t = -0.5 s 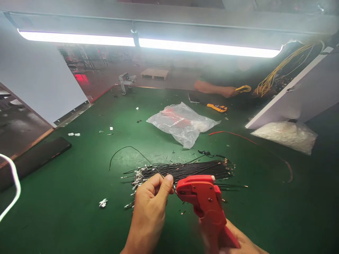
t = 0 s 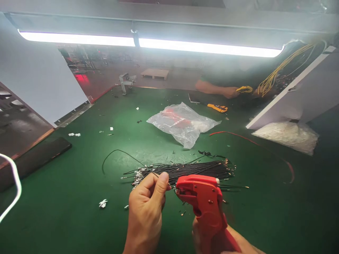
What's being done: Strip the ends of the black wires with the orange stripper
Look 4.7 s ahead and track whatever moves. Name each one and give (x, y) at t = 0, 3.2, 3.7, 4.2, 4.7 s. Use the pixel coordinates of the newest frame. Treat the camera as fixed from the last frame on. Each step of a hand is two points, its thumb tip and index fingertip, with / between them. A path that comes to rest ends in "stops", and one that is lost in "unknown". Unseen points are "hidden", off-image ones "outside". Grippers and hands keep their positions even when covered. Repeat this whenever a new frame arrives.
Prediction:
thin black wire: (131, 157) (209, 219) (212, 215) (212, 213) (211, 211)

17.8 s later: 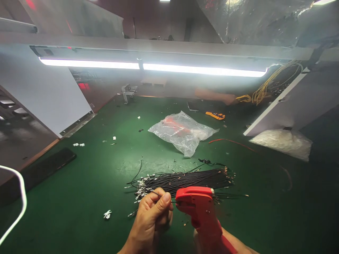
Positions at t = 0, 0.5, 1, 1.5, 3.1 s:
orange and red wire stripper: hidden (202, 212) (203, 212) (203, 212) (192, 240)
thin black wire: (140, 186) (140, 185) (139, 185) (139, 185) (143, 201)
left hand: (170, 192)/(165, 209) (169, 191)/(165, 210) (171, 191)/(166, 209) (171, 192)/(167, 207) (167, 196)/(166, 201)

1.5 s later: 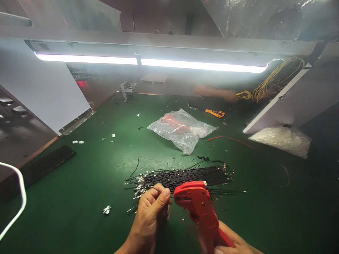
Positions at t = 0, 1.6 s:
orange and red wire stripper: (201, 207) (190, 235)
thin black wire: (138, 181) (141, 197)
left hand: (169, 188)/(165, 203) (165, 192)/(164, 196)
right hand: outside/(202, 252) outside/(200, 218)

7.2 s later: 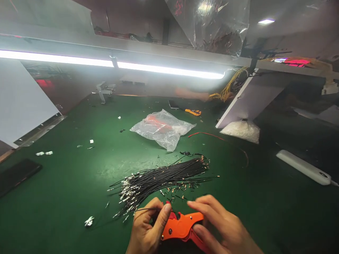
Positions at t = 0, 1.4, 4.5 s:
orange and red wire stripper: (181, 227) (180, 226) (182, 197)
thin black wire: (144, 209) (130, 206) (172, 218)
left hand: (168, 205)/(168, 225) (153, 193)/(154, 193) (166, 216)/(165, 222)
right hand: (199, 231)/(188, 210) (203, 243)/(191, 215) (190, 227)/(181, 236)

